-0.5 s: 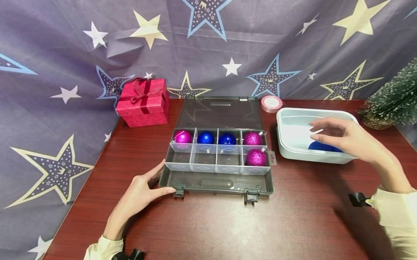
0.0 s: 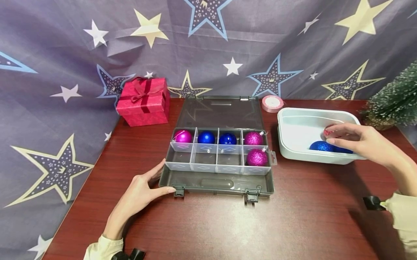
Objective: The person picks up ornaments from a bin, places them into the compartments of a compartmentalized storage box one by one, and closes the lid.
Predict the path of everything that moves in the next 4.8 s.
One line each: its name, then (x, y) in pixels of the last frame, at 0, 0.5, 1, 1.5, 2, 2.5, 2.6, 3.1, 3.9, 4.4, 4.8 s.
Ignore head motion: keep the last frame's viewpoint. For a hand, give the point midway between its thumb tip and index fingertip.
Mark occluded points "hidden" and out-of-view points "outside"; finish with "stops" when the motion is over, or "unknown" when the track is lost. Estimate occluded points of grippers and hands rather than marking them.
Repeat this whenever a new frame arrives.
blue glitter ball ornament: (320, 147) (314, 147) (310, 146) (310, 146) (306, 137) (300, 130) (298, 130) (281, 130) (250, 137) (236, 145) (231, 157)
right hand: (322, 136) (316, 141) (306, 144) (305, 145) (303, 133) (298, 126) (296, 125) (280, 126) (247, 134) (233, 140) (234, 140)

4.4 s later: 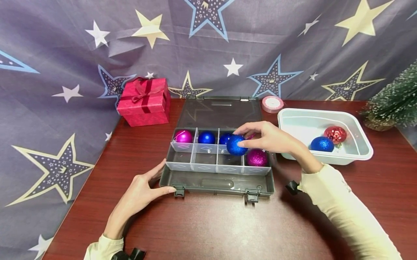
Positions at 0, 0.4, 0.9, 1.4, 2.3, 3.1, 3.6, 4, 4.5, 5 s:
blue glitter ball ornament: (237, 145) (231, 157) stops
blue glitter ball ornament: (322, 145) (322, 145) (322, 145) (322, 145) (322, 144) (316, 145) (311, 136) (305, 130) (290, 127) (262, 130)
right hand: (233, 140) (235, 141) (259, 133) (296, 131) (319, 136) (311, 143) (309, 134) (304, 128) (288, 126) (259, 127)

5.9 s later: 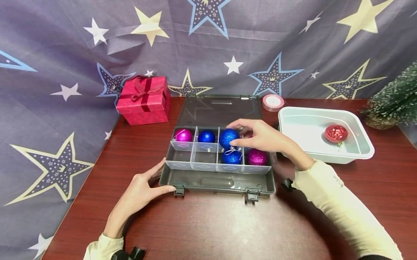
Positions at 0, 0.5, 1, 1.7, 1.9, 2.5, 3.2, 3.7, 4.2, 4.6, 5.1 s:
blue glitter ball ornament: (229, 139) (218, 141) (212, 142) (207, 156) stops
right hand: (225, 137) (214, 139) (208, 140) (214, 139) (222, 137) (270, 129) (320, 128) (327, 129) stops

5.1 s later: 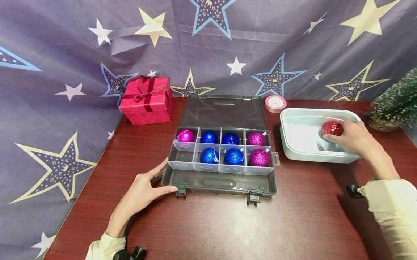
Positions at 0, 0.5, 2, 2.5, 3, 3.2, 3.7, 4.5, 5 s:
shiny red ball ornament: (332, 130) (322, 131) (298, 126) (277, 126) (247, 130) (235, 132) (212, 139) (194, 142) (186, 144)
right hand: (328, 129) (318, 129) (296, 125) (274, 126) (243, 129) (231, 131) (209, 138) (189, 142) (182, 143)

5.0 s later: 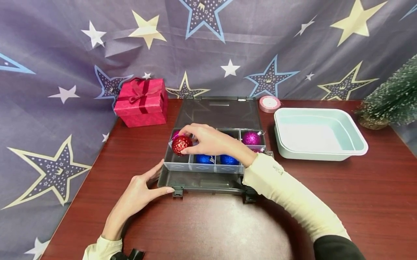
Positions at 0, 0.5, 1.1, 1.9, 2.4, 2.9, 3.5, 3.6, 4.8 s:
shiny red ball ornament: (182, 145) (177, 148) (180, 155) stops
translucent gray storage box lid: (218, 113) (218, 113) (218, 113) (218, 113) (218, 113) (218, 113) (219, 114) (219, 113) (220, 97)
left hand: (165, 173) (165, 173) (165, 173) (165, 173) (162, 135) (163, 104) (168, 105) (168, 105) (157, 98)
right hand: (177, 144) (172, 148) (172, 148) (219, 124) (249, 101) (250, 96) (249, 98) (249, 98) (264, 85)

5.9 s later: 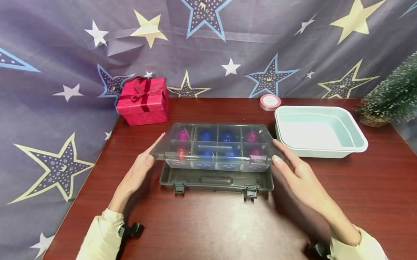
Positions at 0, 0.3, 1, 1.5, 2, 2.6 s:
translucent gray storage box lid: (216, 143) (217, 151) (218, 156) (218, 156) (218, 156) hidden
left hand: (156, 143) (160, 156) (164, 170) stops
right hand: (268, 148) (267, 162) (263, 174) unknown

